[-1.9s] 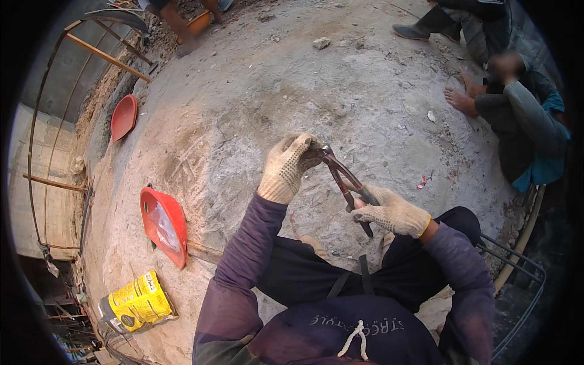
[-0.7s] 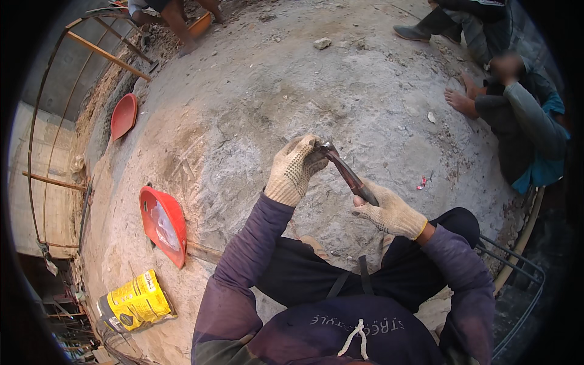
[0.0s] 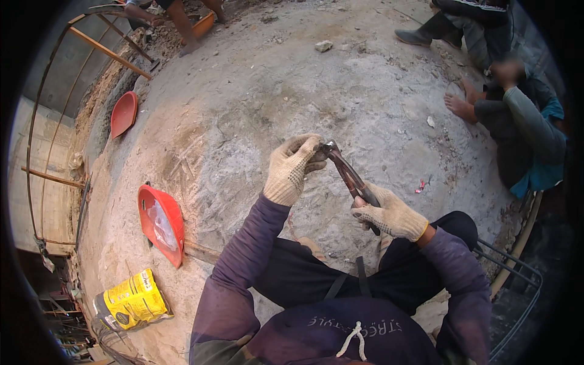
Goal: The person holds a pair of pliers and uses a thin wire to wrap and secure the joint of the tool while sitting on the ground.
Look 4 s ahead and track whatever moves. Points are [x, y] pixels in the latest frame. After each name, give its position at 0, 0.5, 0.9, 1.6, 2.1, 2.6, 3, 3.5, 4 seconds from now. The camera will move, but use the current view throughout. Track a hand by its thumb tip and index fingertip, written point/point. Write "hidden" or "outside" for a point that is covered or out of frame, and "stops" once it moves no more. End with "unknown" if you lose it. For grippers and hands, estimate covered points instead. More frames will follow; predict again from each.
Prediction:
left hand: [313, 139]/[315, 137] [316, 140]/[317, 137] [316, 141]/[318, 139] [318, 146]/[319, 143] [321, 148]/[324, 145] [317, 150]/[320, 145] [313, 145]/[316, 143] [309, 141]/[314, 140] [310, 140]/[313, 141]
right hand: [355, 211]/[349, 187] [355, 210]/[350, 191] [354, 211]/[350, 195] [350, 210]/[355, 204] [348, 213]/[355, 205] [343, 221]/[356, 220] [346, 212]/[351, 209] [345, 213]/[348, 208] [346, 215]/[346, 204]

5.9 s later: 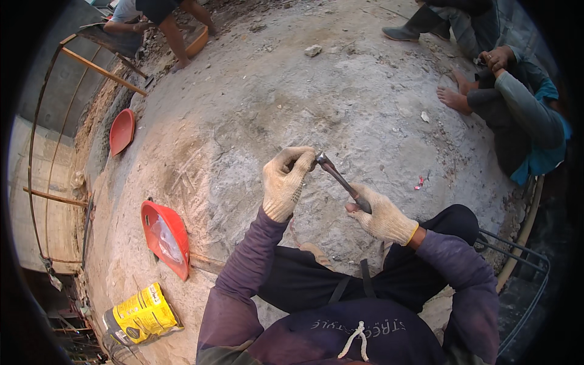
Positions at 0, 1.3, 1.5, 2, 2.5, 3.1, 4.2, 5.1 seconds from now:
left hand: [309, 155]/[310, 152] [312, 155]/[308, 153] [312, 153]/[311, 153] [310, 146]/[313, 146] [298, 155]/[293, 146] [313, 162]/[316, 147] [314, 163]/[318, 150] [308, 159]/[315, 156]
right hand: [350, 210]/[350, 186] [351, 203]/[352, 182] [354, 203]/[354, 183] [353, 209]/[350, 177] [345, 213]/[342, 180] [347, 215]/[341, 182] [348, 212]/[350, 200] [350, 214]/[353, 203]

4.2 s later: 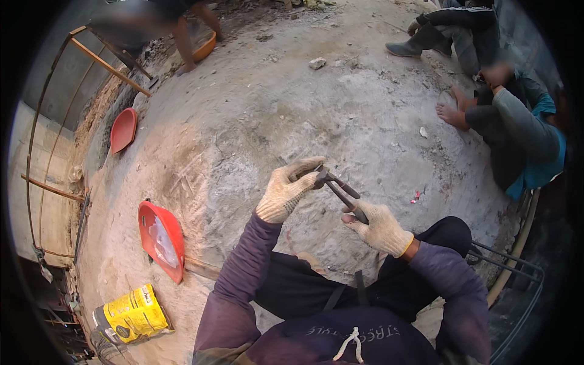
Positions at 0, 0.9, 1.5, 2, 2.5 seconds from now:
metal pliers with dark reddish handles: [339, 190] [335, 193] [347, 201] [349, 204] [353, 209]
left hand: [316, 173]/[320, 161] [311, 169]/[316, 167] [362, 218]/[356, 195] [361, 215]/[355, 199] [367, 217]/[358, 204]
right hand: [347, 222]/[349, 210] [348, 224]/[351, 213] [359, 218]/[352, 205] [357, 213]/[356, 203] [356, 218]/[351, 201]

